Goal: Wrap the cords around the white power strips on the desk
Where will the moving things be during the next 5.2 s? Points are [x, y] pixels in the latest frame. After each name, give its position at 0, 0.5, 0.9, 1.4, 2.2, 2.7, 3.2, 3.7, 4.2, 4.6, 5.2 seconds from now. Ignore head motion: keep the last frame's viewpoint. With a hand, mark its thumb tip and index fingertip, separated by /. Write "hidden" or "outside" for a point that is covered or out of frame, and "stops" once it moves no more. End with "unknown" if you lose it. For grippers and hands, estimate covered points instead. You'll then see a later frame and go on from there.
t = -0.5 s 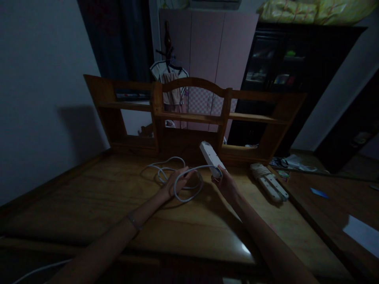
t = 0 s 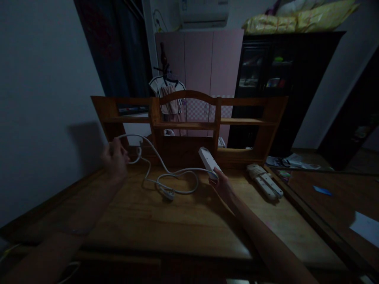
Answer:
white power strip with blue sockets and cord: [210, 163] [206, 163] [202, 149] [128, 165] [99, 151] [117, 142] [110, 134] [156, 197] [161, 206] [166, 215] [174, 230]
left hand: [120, 143]/[124, 151] [137, 184]/[137, 190] [154, 173]/[154, 164] [147, 170]/[156, 164] [102, 145]/[131, 147] [117, 134]/[145, 137] [112, 134]/[133, 139] [156, 184]/[170, 191] unknown
right hand: [215, 169]/[212, 168] [213, 171]/[211, 168] [203, 167]/[210, 153] [157, 226]/[192, 171] [194, 194]/[191, 189] [169, 245]/[173, 202] outside [243, 190]/[243, 186] [212, 195]/[212, 191] [194, 185]/[196, 186] [196, 170]/[197, 173]

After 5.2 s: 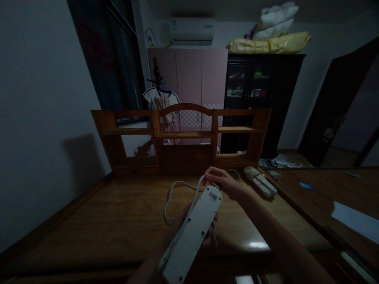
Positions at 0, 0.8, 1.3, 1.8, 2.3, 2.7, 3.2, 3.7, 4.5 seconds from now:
white power strip with blue sockets and cord: [194, 231] [189, 203] [179, 188] [172, 186] [176, 185] [178, 178] [177, 178] [181, 184] [193, 184]
left hand: [196, 202]/[215, 208] [200, 188]/[207, 194] [183, 173]/[188, 178] [181, 176]/[179, 174] [183, 174]/[177, 164] [186, 177]/[180, 162] [182, 178]/[182, 163] [187, 187]/[194, 174] [192, 188]/[190, 175]
right hand: [207, 175]/[207, 178] [201, 178]/[202, 182] [197, 182]/[196, 187] [197, 184]/[199, 186] [197, 185]/[199, 187] [196, 186]/[197, 188] [197, 184]/[197, 186] [196, 185]/[200, 185] [202, 170]/[202, 182]

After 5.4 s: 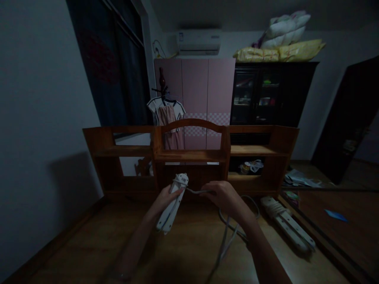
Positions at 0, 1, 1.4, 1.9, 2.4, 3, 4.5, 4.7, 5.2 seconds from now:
white power strip with blue sockets and cord: [173, 203] [203, 217] [202, 205] [193, 194] [177, 180] [180, 180] [209, 192] [193, 186] [180, 184]
left hand: [182, 189]/[182, 189] [214, 221]/[216, 212] [214, 208]/[206, 179] [203, 185]/[202, 181] [185, 173]/[181, 168] [188, 175]/[182, 169] [214, 199]/[206, 175] [203, 184]/[198, 176] [185, 170]/[188, 170]
right hand: [203, 195]/[202, 194] [216, 186]/[213, 187] [212, 188]/[210, 189] [209, 185]/[209, 191] [214, 191]/[214, 193] [208, 185]/[205, 184] [218, 182]/[215, 185] [212, 179]/[210, 185] [221, 171]/[219, 171]

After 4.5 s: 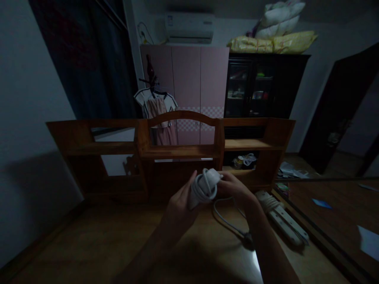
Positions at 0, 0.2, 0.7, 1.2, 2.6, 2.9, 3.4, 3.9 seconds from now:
white power strip with blue sockets and cord: [200, 194] [183, 188] [167, 186] [178, 195] [221, 222] [212, 217] [179, 190] [185, 191]
left hand: [207, 202]/[198, 175] [194, 185]/[188, 175] [172, 169]/[177, 168] [188, 181]/[187, 178] [237, 246]/[201, 187] [224, 232]/[194, 179] [182, 176]/[182, 169] [184, 178]/[192, 176]
right hand: [212, 181]/[208, 184] [205, 178]/[202, 184] [214, 169]/[212, 168] [203, 188]/[200, 189] [220, 197]/[216, 195] [211, 195]/[210, 194] [200, 184]/[200, 183] [208, 179]/[208, 184]

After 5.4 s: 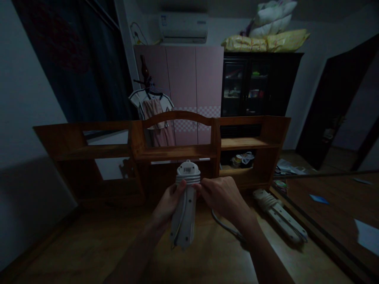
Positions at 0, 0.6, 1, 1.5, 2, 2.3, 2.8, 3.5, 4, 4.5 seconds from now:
white power strip with blue sockets and cord: [185, 204] [190, 201] [178, 189] [173, 188] [170, 184] [151, 175] [176, 184] [205, 224] [203, 222] [193, 197]
left hand: [185, 181]/[192, 183] [196, 191]/[190, 177] [186, 183]/[184, 179] [182, 183]/[179, 180] [179, 180]/[175, 176] [162, 172]/[154, 167] [179, 187]/[172, 177] [201, 229]/[209, 219] [200, 221]/[208, 209] [195, 202]/[194, 179]
right hand: [197, 185]/[206, 192] [201, 179]/[205, 188] [202, 181]/[203, 184] [206, 176]/[200, 173] [206, 179]/[201, 175] [205, 178]/[206, 180] [188, 199]/[191, 203] [209, 198]/[211, 195] [208, 194]/[209, 197] [204, 178]/[204, 187]

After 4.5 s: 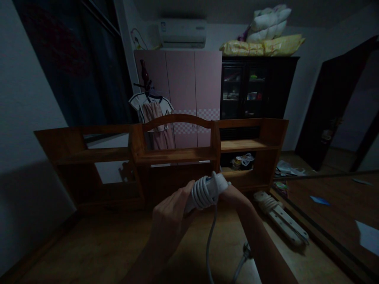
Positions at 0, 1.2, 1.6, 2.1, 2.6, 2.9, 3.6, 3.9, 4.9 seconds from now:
white power strip with blue sockets and cord: [194, 200] [186, 199] [186, 199] [186, 190] [149, 172] [152, 171] [187, 197] [197, 227] [196, 199]
left hand: [196, 205]/[195, 183] [195, 193]/[189, 186] [196, 199]/[194, 191] [195, 191]/[189, 182] [162, 176]/[149, 165] [161, 176]/[148, 164] [192, 204]/[187, 184] [200, 241]/[205, 222] [199, 215]/[192, 182]
right hand: [205, 181]/[205, 190] [194, 187]/[206, 195] [196, 183]/[208, 194] [199, 178]/[204, 189] [203, 181]/[204, 186] [204, 183]/[207, 183] [201, 194]/[200, 191] [199, 202]/[200, 203] [207, 188]/[209, 193]

